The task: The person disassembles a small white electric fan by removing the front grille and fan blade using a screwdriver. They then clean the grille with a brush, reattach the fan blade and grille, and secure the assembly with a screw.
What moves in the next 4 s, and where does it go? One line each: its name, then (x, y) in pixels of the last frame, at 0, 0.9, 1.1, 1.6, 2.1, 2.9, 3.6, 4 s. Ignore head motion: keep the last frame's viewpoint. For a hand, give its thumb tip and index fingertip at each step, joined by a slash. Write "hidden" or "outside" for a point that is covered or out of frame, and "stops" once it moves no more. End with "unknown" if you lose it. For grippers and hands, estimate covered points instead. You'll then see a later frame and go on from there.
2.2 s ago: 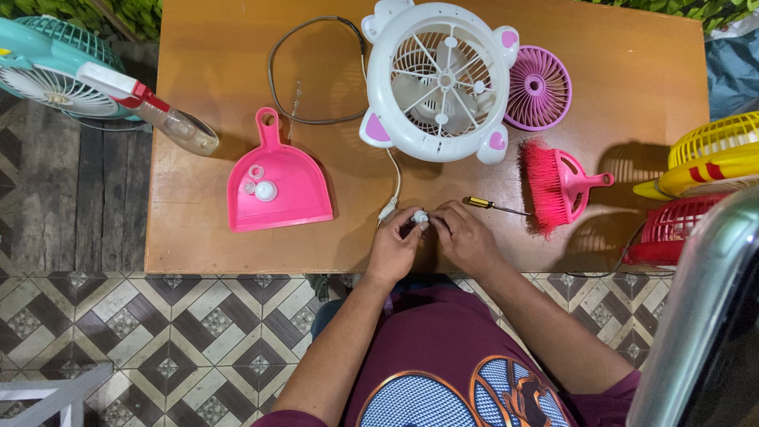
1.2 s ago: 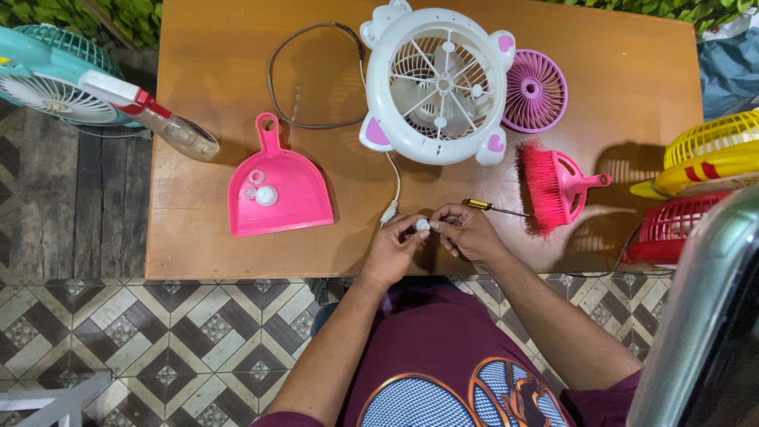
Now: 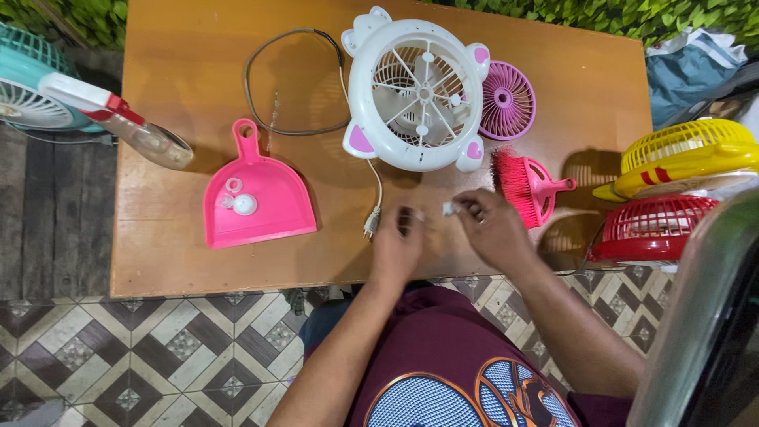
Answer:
white bear-shaped electric fan: (416, 95) (416, 95) (416, 95) (416, 95) (416, 95) (511, 60) (507, 94) (508, 106)
small white plastic knob: (449, 209) (462, 88) (463, 92) (466, 94) (465, 98) (469, 114) stops
yellow and black screwdriver: (481, 218) (481, 218) (481, 218) (481, 218) (481, 218) (481, 218) (528, 188) (519, 83)
left hand: (420, 209)/(411, 207) (426, 230)/(419, 238) (428, 228)/(422, 237) (429, 232)/(420, 240) (429, 232)/(420, 241) (486, 161)/(440, 128) (446, 200)/(434, 155) (449, 184)/(422, 150)
right hand: (455, 208)/(458, 200) (457, 93)/(460, 82) (456, 96)/(459, 85) (458, 101)/(459, 90) (456, 105)/(458, 94) (504, 193)/(504, 182) (523, 205)/(530, 190) (520, 83)/(524, 64)

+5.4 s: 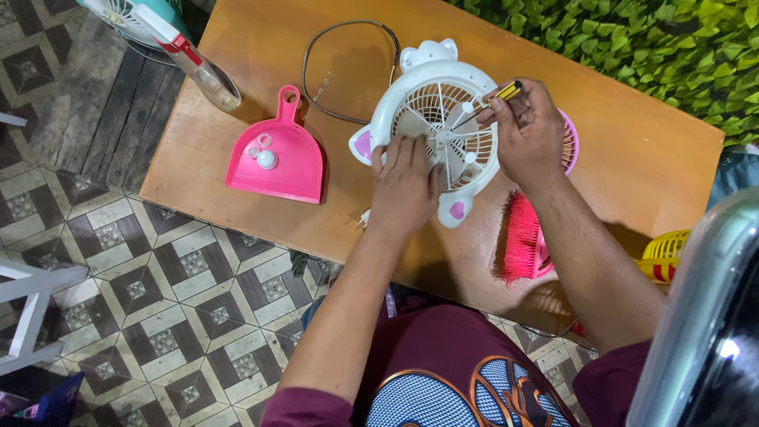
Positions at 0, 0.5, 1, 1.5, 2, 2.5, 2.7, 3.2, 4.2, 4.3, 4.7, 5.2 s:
yellow and black screwdriver: (490, 104) (491, 103) (492, 110) (491, 122) (498, 119) (502, 114) (499, 115) (491, 113) hidden hidden hidden hidden
left hand: (439, 172)/(423, 137) (440, 161)/(448, 121) (434, 153)/(446, 124) (435, 152)/(444, 125) (430, 158)/(445, 123) (431, 160)/(445, 124) (431, 159)/(445, 124) (437, 149)/(446, 123) (438, 144)/(445, 133) (438, 144)/(444, 134) (427, 146)/(435, 112) (402, 142)/(380, 114)
right hand: (497, 100)/(503, 88) (498, 99)/(504, 89) (498, 111)/(502, 96) (499, 125)/(504, 109) (510, 120)/(517, 106) (513, 113)/(517, 103) (509, 115)/(514, 103) (493, 112)/(502, 98) (449, 101)/(442, 40) (454, 109)/(454, 53) (464, 105)/(459, 44) (473, 80)/(478, 17)

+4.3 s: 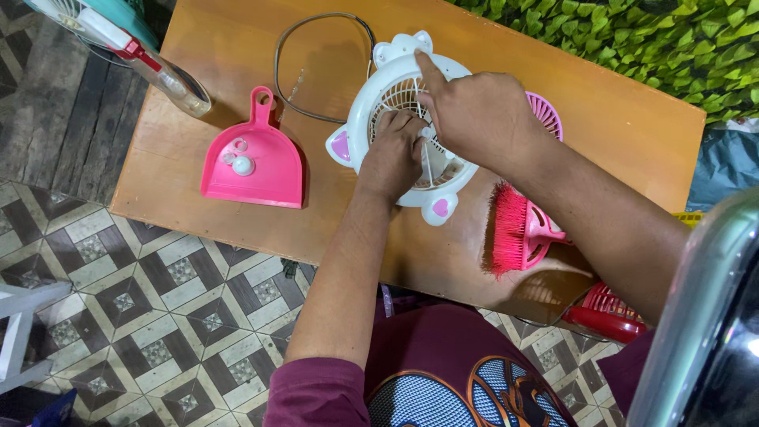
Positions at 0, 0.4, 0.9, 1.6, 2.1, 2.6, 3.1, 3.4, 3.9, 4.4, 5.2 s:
white bear-shaped electric fan: (416, 132) (423, 127) (432, 129) (433, 138) (432, 135) (434, 135) (434, 135) (435, 135) (434, 134) (435, 133) (440, 127)
yellow and black screwdriver: hidden hidden hidden hidden (481, 128) (479, 129) (474, 131) (458, 135) (452, 137) (448, 137) (459, 129)
left hand: (421, 143)/(425, 132) (410, 145)/(415, 110) (383, 142)/(359, 114) (397, 168)/(373, 162) (395, 167)/(376, 163) (397, 167)/(375, 164) (397, 167)/(378, 163) (398, 166)/(377, 164) (399, 167)/(378, 162) (401, 166)/(377, 161) (405, 162)/(379, 156)
right hand: (433, 107)/(430, 50) (442, 102)/(434, 40) (449, 77)/(449, 12) (468, 91)/(471, 29) (487, 120)/(500, 64) (485, 119)/(497, 61) (472, 120)/(478, 64) (469, 120)/(474, 54) (463, 139)/(442, 63) (464, 132)/(435, 58) (468, 122)/(451, 67)

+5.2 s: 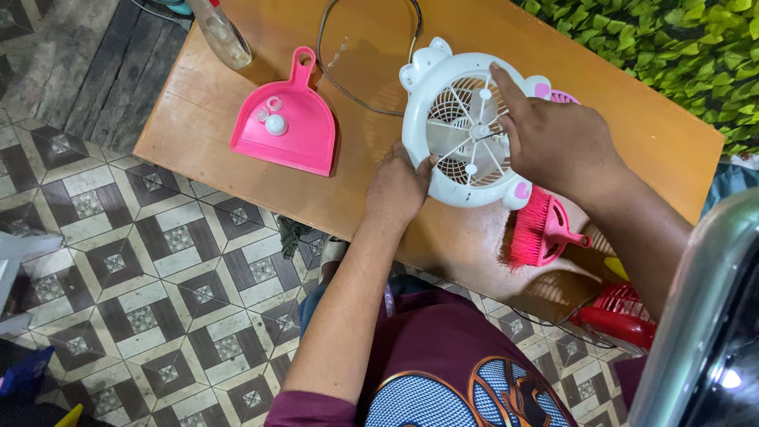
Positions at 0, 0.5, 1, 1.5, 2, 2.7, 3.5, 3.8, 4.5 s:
yellow and black screwdriver: (498, 132) (490, 138) (596, 215) (473, 258) (458, 271) (437, 261) (437, 234) (433, 234) (445, 261)
round pink fan grille: (562, 98) (562, 98) (562, 98) (562, 98) (562, 98) (562, 98) (562, 98) (562, 98) (521, 129)
small translucent plastic piece: (262, 115) (262, 115) (262, 115) (262, 115) (262, 115) (262, 115) (257, 130) (255, 137) (192, 164)
left hand: (433, 159)/(406, 150) (432, 159)/(403, 148) (400, 189)/(379, 171) (363, 224)/(351, 195) (355, 224)/(341, 185) (293, 161)/(275, 135) (258, 135)/(251, 117) (260, 136)/(249, 112) (327, 244)/(320, 217)
right hand: (508, 126)/(499, 69) (509, 116)/(538, 82) (608, 215)/(622, 198) (487, 225)/(507, 215) (451, 235)/(460, 225) (448, 234)/(456, 221) (448, 231)/(454, 217) (448, 229)/(454, 216) (516, 156)/(579, 140)

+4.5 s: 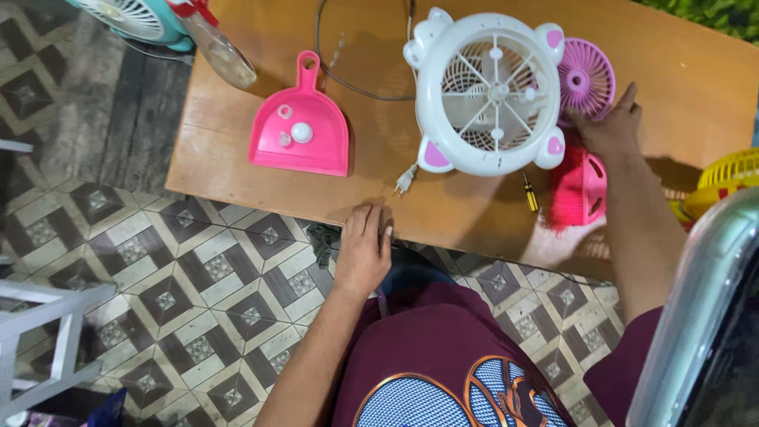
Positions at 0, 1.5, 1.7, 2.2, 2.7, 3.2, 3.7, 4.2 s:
round pink fan grille: (578, 79) (425, 180) (414, 189) (400, 205) (375, 245) (329, 291) (303, 294) (313, 282)
pink hand brush with red bristles: (580, 187) (551, 221) (545, 229) (611, 221) (461, 246) (393, 277) (409, 259) (390, 261)
left hand: (388, 230)/(378, 203) (369, 190)/(382, 180) (353, 195)/(371, 183) (319, 212)/(353, 188) (332, 251)/(356, 229) (302, 296)/(309, 266) (272, 297)/(286, 271) (275, 294)/(294, 265)
right hand: (568, 113)/(640, 83) (562, 247)/(591, 199) (561, 250)/(587, 209) (645, 244)/(660, 242) (532, 246)/(533, 195) (415, 283)/(374, 253) (419, 267)/(397, 210) (403, 273)/(395, 233)

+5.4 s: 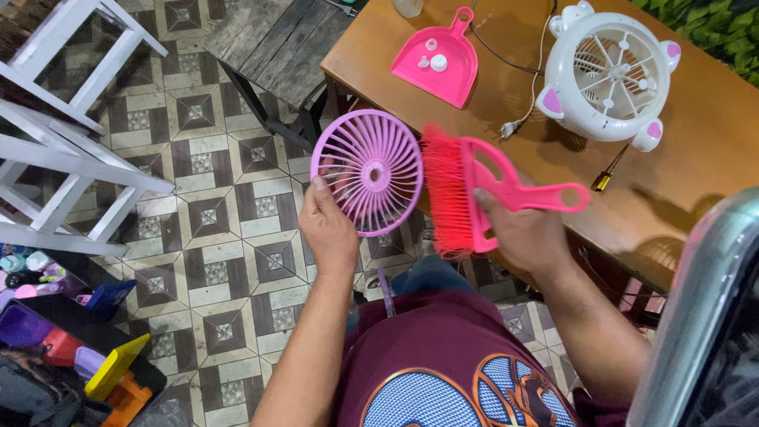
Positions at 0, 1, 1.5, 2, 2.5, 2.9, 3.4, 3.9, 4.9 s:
round pink fan grille: (370, 173) (392, 175) (406, 201) (408, 222) (409, 221) (380, 200) (373, 198) (370, 205) (359, 199)
pink hand brush with red bristles: (474, 195) (437, 221) (502, 162) (467, 186) (462, 194) (433, 220) (420, 232) (427, 225) (437, 226)
left hand: (320, 183)/(336, 169) (364, 188)/(382, 184) (397, 215)/(395, 212) (446, 255)/(440, 232) (366, 217)/(376, 201) (351, 212)/(365, 203) (343, 213)/(365, 209) (345, 216)/(362, 216) (325, 220)/(339, 208)
right hand: (479, 198)/(473, 189) (443, 213)/(440, 192) (521, 168)/(497, 157) (480, 181)/(482, 162) (474, 195)/(473, 170) (440, 214)/(442, 212) (426, 236)/(418, 211) (442, 210)/(442, 195) (441, 215)/(440, 210)

